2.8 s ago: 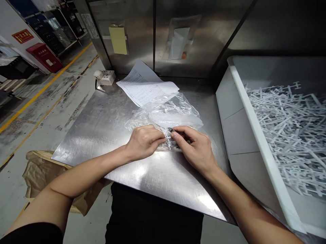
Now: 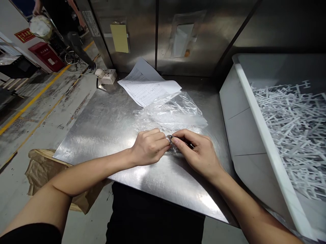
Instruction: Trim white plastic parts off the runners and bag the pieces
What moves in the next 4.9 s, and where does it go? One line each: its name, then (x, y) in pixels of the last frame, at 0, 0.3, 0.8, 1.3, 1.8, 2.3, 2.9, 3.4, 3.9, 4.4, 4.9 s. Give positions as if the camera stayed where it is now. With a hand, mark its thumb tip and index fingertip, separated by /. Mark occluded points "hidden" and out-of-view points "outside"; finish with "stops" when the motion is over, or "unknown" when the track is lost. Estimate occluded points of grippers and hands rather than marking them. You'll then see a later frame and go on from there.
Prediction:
small black cutter: (171, 138) (172, 136) (178, 129) (177, 132) (178, 133) (177, 133) (174, 137) (172, 140) (174, 139) stops
white plastic runner: (170, 143) (172, 144) (165, 133) (167, 132) (167, 132) (166, 132) (168, 136) stops
left hand: (171, 143)/(166, 147) (172, 144)/(166, 147) (166, 134)/(162, 139) (166, 133)/(164, 138) (165, 132)/(164, 137) (166, 132)/(164, 136) (164, 136)/(160, 142) (161, 139)/(158, 141) stops
right hand: (173, 138)/(171, 142) (173, 136)/(173, 142) (181, 130)/(178, 132) (180, 133)/(175, 134) (180, 135)/(177, 136) (180, 135)/(177, 135) (176, 137)/(175, 141) (172, 138)/(175, 145) (175, 138)/(176, 144) (179, 141)/(177, 142) (178, 141)/(176, 143)

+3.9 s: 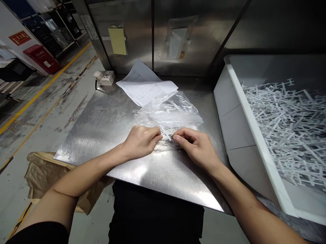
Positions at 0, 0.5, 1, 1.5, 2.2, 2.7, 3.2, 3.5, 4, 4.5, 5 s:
white plastic runner: (166, 134) (165, 133) (166, 134) (166, 136) (171, 139) (173, 142) (173, 142) (173, 142) (169, 142) stops
left hand: (160, 136)/(159, 138) (161, 135)/(159, 137) (161, 135)/(160, 138) (161, 137)/(159, 140) (166, 141)/(165, 143) (167, 143)/(163, 148) (169, 145)/(163, 148) (168, 144)/(164, 148) stops
right hand: (174, 135)/(175, 141) (177, 138)/(176, 139) (176, 138)/(175, 139) (173, 136)/(176, 143) (180, 133)/(177, 134) (177, 134)/(175, 136) (174, 134)/(175, 141) stops

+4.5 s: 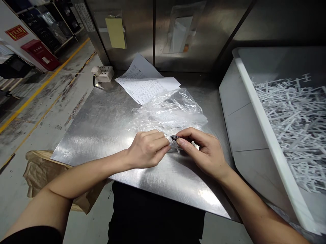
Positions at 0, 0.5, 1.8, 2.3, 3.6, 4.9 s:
small black cutter: (174, 138) (174, 139) (178, 132) (175, 135) (174, 138) (179, 132)
white plastic runner: (171, 143) (171, 144) (169, 134) (167, 133) (166, 132) (169, 132)
left hand: (169, 144)/(165, 148) (168, 144)/(165, 148) (163, 133)/(163, 137) (163, 132)/(164, 134) (161, 134)/(163, 136) (164, 135)/(165, 137)
right hand: (177, 138)/(176, 141) (177, 139)/(176, 142) (181, 134)/(179, 135) (178, 136)/(177, 138) (176, 138)/(176, 141) (182, 134)/(180, 135)

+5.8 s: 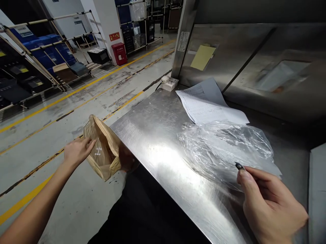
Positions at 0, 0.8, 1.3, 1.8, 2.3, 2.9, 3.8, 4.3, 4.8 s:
small black cutter: (240, 167) (247, 170) (252, 172) (275, 175) (253, 171) (271, 177) (228, 167) (226, 169) (224, 168)
white plastic runner: hidden hidden hidden hidden hidden outside (212, 169) (215, 174) (216, 175)
right hand: (240, 170)/(241, 168) (246, 174)/(238, 172) (251, 171)/(245, 172) (275, 173)/(265, 172) (250, 168)/(245, 171) (258, 171)/(250, 170) (230, 171)/(227, 170) (227, 172)/(225, 171) (227, 169)/(223, 173)

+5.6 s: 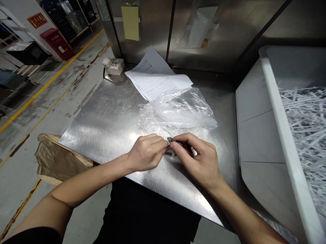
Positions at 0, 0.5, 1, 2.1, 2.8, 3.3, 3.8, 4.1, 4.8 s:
small black cutter: (171, 140) (173, 138) (176, 135) (175, 138) (174, 141) (174, 142) (172, 143) (172, 141) (178, 135)
white plastic runner: (170, 146) (174, 147) (173, 144) (166, 136) (168, 138) (165, 137) (165, 137) (166, 137) (170, 141)
left hand: (168, 146)/(168, 151) (171, 147)/(170, 150) (170, 145)/(171, 146) (162, 136)/(162, 143) (165, 137)/(165, 140) (163, 136)/(162, 143) (164, 136)/(161, 143) (164, 136)/(163, 141) (164, 141)/(169, 144)
right hand: (173, 142)/(172, 145) (175, 138)/(175, 144) (178, 135)/(179, 142) (176, 139)/(175, 140) (175, 139)/(177, 147) (175, 143)/(175, 145) (174, 144)/(173, 146) (174, 142)/(173, 145) (180, 136)/(179, 139)

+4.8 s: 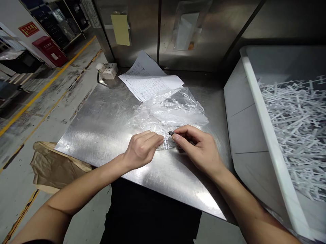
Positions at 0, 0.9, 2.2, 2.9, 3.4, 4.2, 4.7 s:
left hand: (160, 140)/(164, 142) (164, 144)/(165, 146) (165, 144)/(164, 148) (164, 144)/(163, 150) (166, 146)/(165, 148) (158, 138)/(164, 140) (159, 136)/(157, 146)
right hand: (173, 134)/(173, 137) (173, 134)/(174, 138) (171, 138)/(171, 141) (169, 139)/(168, 141) (169, 137)/(170, 142) (174, 135)/(173, 135) (173, 137)/(171, 138)

